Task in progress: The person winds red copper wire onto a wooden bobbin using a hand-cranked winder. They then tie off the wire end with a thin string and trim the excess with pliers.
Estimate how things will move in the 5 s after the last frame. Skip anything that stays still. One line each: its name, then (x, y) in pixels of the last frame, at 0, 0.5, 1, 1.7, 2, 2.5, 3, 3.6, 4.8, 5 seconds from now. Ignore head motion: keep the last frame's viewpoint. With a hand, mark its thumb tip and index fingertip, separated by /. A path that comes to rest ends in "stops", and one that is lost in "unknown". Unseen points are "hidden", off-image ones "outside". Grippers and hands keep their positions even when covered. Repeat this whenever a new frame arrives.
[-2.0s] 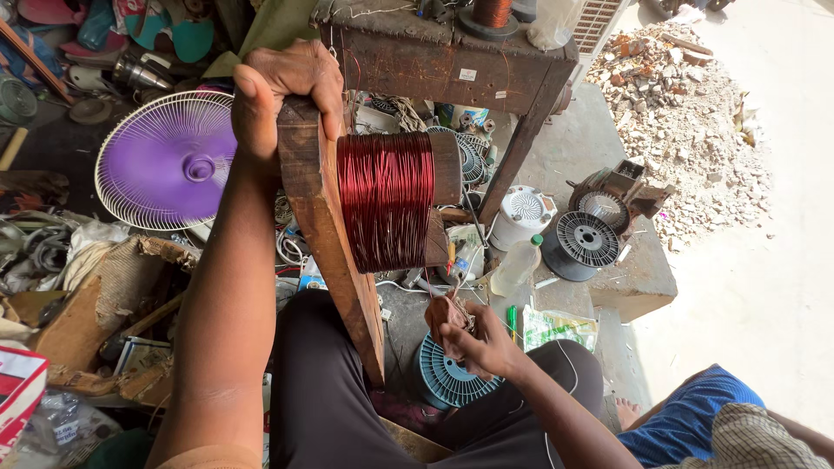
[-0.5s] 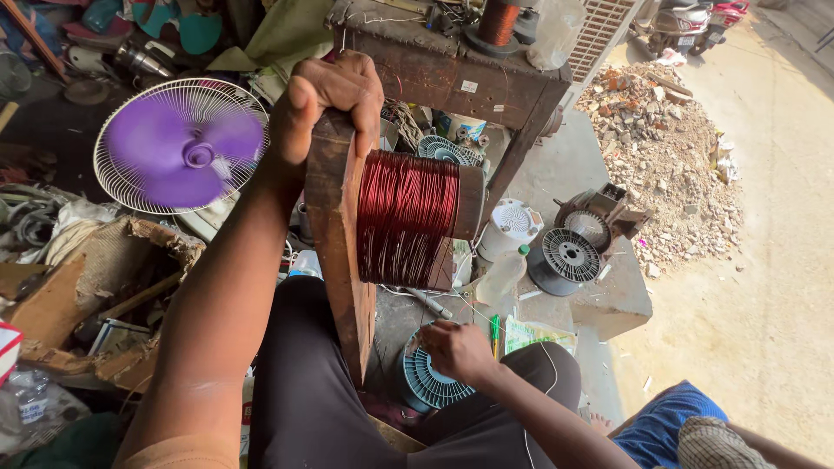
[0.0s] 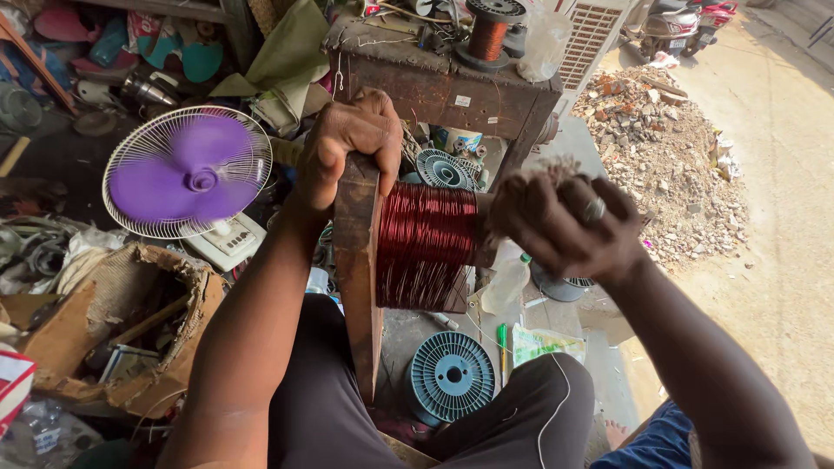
wooden winding frame with red wire coil: (386, 254) (369, 264) (361, 248) (347, 243) (358, 254) (351, 235) (363, 259) (352, 249) (361, 246) (363, 239)
brownish cloth rag: (547, 176) (513, 226) (479, 275) (447, 441) (484, 121) (414, 423) (543, 150) (465, 211) (447, 424) (444, 459)
left hand: (327, 161)/(380, 190) (252, 193)/(347, 220) (279, 139)/(347, 175) (219, 128)/(324, 174) (250, 168)/(343, 194) (236, 126)/(334, 172) (211, 183)/(335, 214) (236, 139)/(334, 189) (258, 144)/(337, 194) (268, 121)/(348, 177)
right hand: (500, 204)/(509, 194) (454, 274)/(453, 261) (484, 270)/(480, 263) (461, 428)/(436, 401) (476, 149)/(468, 146) (435, 429)/(415, 405) (477, 184)/(472, 176) (465, 219)/(462, 212) (443, 346)/(442, 344) (459, 440)/(440, 420)

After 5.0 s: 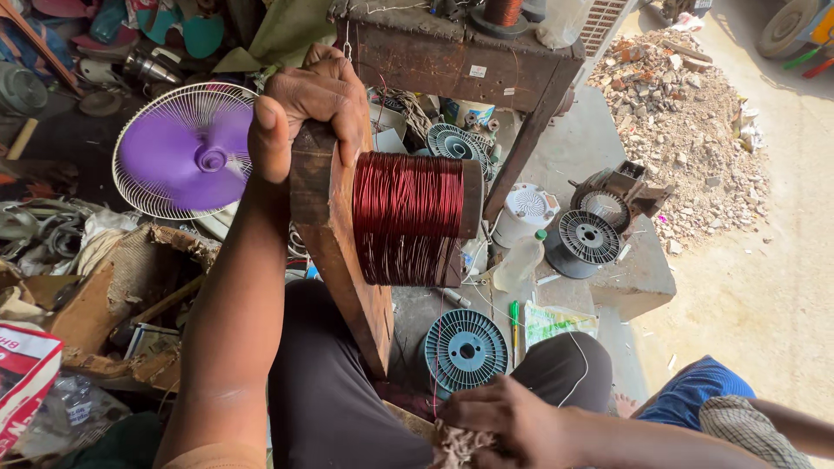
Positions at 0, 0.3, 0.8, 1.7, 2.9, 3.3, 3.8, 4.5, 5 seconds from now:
wooden winding frame with red wire coil: (365, 228) (371, 251) (355, 223) (344, 225) (350, 238) (344, 223) (335, 238) (337, 249) (332, 247)
brownish cloth rag: (456, 446) (622, 70) (451, 437) (473, 412) (508, 171) (430, 356) hidden hidden (453, 298)
left hand: (253, 103)/(347, 162) (233, 176)/(346, 204) (233, 87)/(336, 149) (230, 108)/(328, 157) (215, 162)/(317, 189) (237, 100)/(321, 153) (206, 129)/(313, 179) (222, 154)/(320, 202) (234, 126)/(320, 177)
right hand: (471, 427)/(452, 407) (515, 123)/(500, 124) (469, 423)/(446, 386) (502, 374)/(477, 355) (462, 199)/(463, 187) (462, 340)/(439, 338) (446, 306)/(453, 313) (459, 219)/(463, 198) (452, 305)/(444, 298)

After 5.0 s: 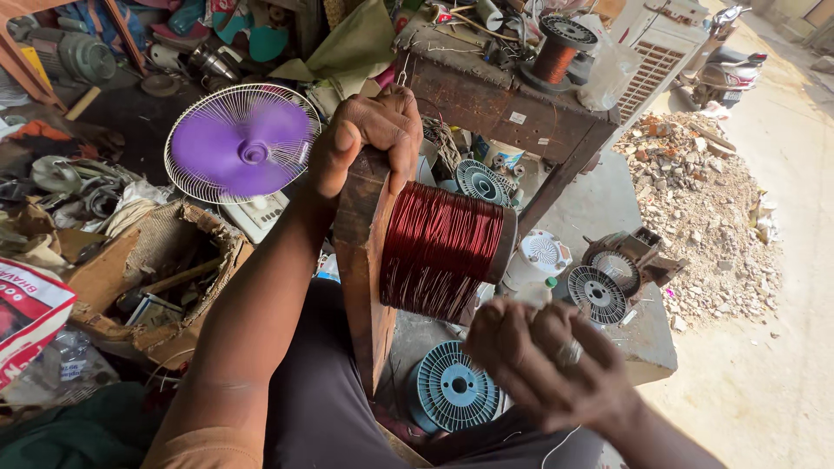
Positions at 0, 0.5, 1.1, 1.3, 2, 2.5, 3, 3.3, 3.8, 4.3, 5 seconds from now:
wooden winding frame with red wire coil: (391, 254) (388, 246) (398, 251) (394, 255) (404, 245) (395, 234) (421, 237) (407, 239) (420, 240) (408, 237) (411, 232)
brownish cloth rag: (485, 326) (516, 240) (545, 162) (556, 158) (597, 143) (448, 450) (442, 444) (440, 441) (595, 165) (464, 409) (430, 447)
left hand: (338, 128)/(387, 186) (322, 118)/(384, 182) (336, 131)/(393, 192) (327, 122)/(392, 185) (339, 120)/(397, 186) (327, 92)/(389, 163) (345, 117)/(404, 176) (335, 86)/(400, 165) (332, 119)/(401, 183) (341, 99)/(396, 168) (345, 81)/(397, 156)
right hand: (481, 333)/(477, 324) (460, 356)/(449, 349) (557, 163)/(542, 159) (480, 303)/(488, 304) (532, 185)/(525, 177) (463, 445)/(441, 407) (493, 271)/(489, 265) (461, 437)/(441, 409) (536, 201)/(527, 201) (488, 374)/(470, 353) (450, 437)/(430, 404)

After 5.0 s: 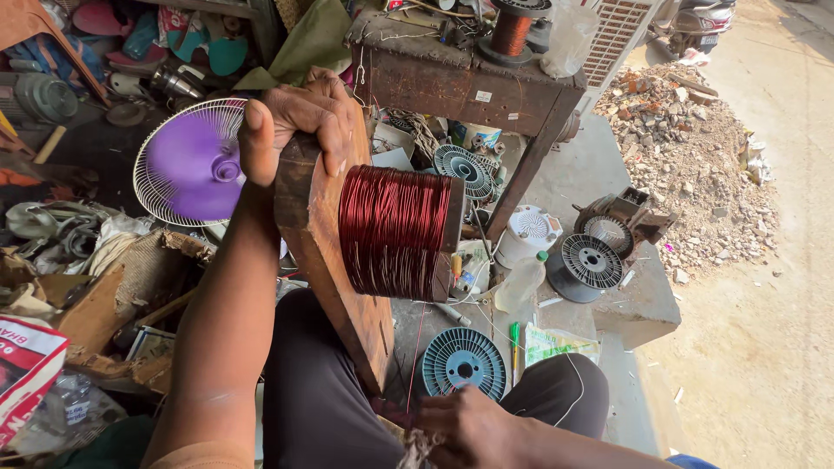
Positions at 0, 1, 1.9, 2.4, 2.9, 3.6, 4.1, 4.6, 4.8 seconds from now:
wooden winding frame with red wire coil: (353, 244) (351, 244) (353, 234) (352, 252) (348, 251) (342, 253) (352, 262) (350, 253) (362, 259)
brownish cloth rag: (420, 449) (449, 434) (447, 442) (438, 416) (427, 385) (421, 433) (500, 131) (439, 437) (481, 296)
left hand: (246, 107)/(331, 169) (257, 105)/(334, 173) (259, 103)/(328, 165) (247, 154)/(329, 199) (256, 129)/(327, 181) (240, 122)/(322, 181) (240, 189)/(332, 226) (249, 137)/(326, 187) (270, 137)/(339, 188)
right hand: (439, 437)/(416, 407) (468, 424)/(437, 392) (461, 445)/(436, 416) (474, 217)/(470, 211) (454, 365)/(434, 351) (441, 429)/(415, 397) (490, 170)/(469, 165) (455, 431)/(432, 402) (464, 321)/(451, 319)

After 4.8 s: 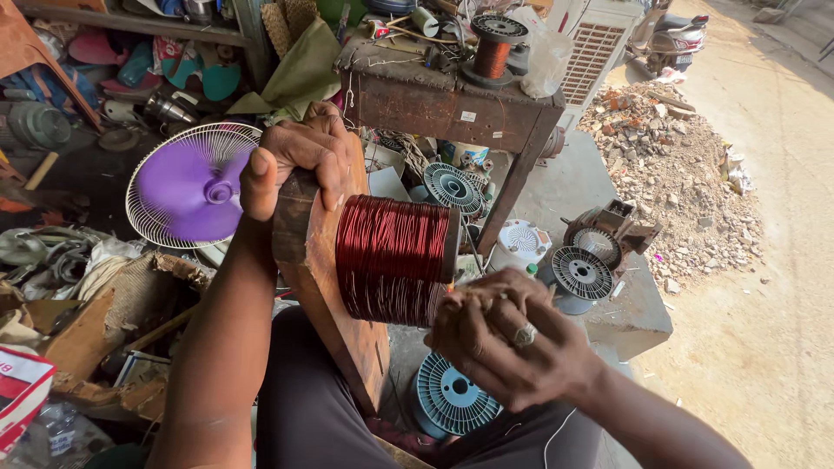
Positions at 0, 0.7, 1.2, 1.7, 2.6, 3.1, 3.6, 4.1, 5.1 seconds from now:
wooden winding frame with red wire coil: (349, 267) (370, 252) (390, 241) (374, 257) (376, 238) (379, 246) (380, 238) (383, 224) (389, 220)
brownish cloth rag: (469, 302) (450, 307) (453, 324) (430, 352) (376, 337) (400, 342) (390, 340) (503, 408) (439, 458)
thin white string: (558, 433) (558, 433) (558, 433) (558, 433) (558, 433) (558, 433) (558, 433) (558, 433) (533, 387)
left hand: (256, 150)/(328, 199) (310, 165)/(318, 165) (391, 110)/(381, 95) (358, 68)/(365, 103) (364, 315)/(362, 304) (387, 325)/(387, 317) (378, 313)/(383, 308) (381, 291)/(389, 286) (398, 286)/(401, 279)
right hand: (453, 328)/(439, 326) (451, 308)/(440, 286) (441, 321)/(447, 302) (348, 360)/(361, 335) (366, 340)/(384, 319) (386, 337)/(402, 329) (373, 336)/(393, 322) (500, 434)/(510, 398) (529, 437)/(521, 426)

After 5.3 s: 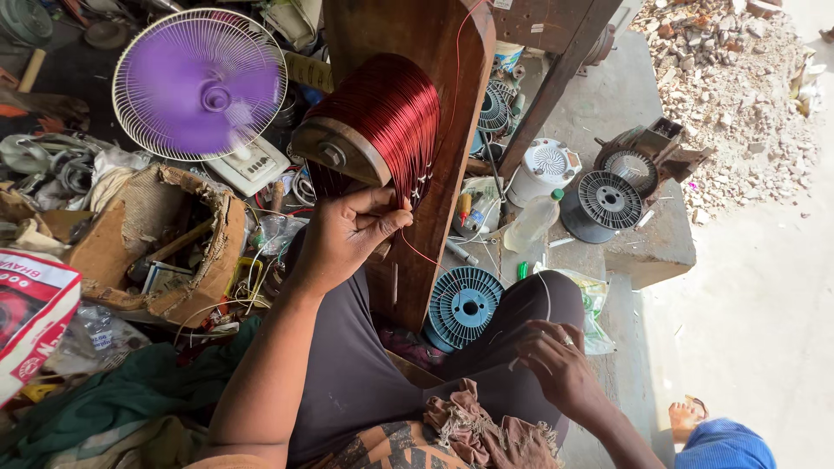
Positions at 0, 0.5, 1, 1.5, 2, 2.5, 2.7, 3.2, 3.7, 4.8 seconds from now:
wooden winding frame with red wire coil: (395, 141) (410, 143) (412, 152) (416, 152) (418, 145) (412, 157) stops
thin white string: (546, 306) (431, 212) (431, 215) (429, 220) (430, 215) (421, 241) (421, 241) (408, 247) (415, 236) (411, 246)
left hand: (403, 219)/(406, 209) (414, 231)/(412, 218) (423, 240)/(404, 210) (426, 244)/(403, 213) (426, 243)/(397, 194) (406, 250)/(395, 235) (397, 245)/(397, 236) (398, 262)/(399, 257) (414, 274)/(411, 261) (396, 235)/(404, 226)
right hand: (525, 358)/(523, 350) (444, 223)/(454, 221) (442, 222)/(450, 218) (441, 236)/(448, 232) (432, 237)/(431, 221) (409, 244)/(415, 230) (407, 242)/(416, 229) (411, 258)/(419, 225) (414, 257)/(421, 241) (419, 247)/(426, 243)

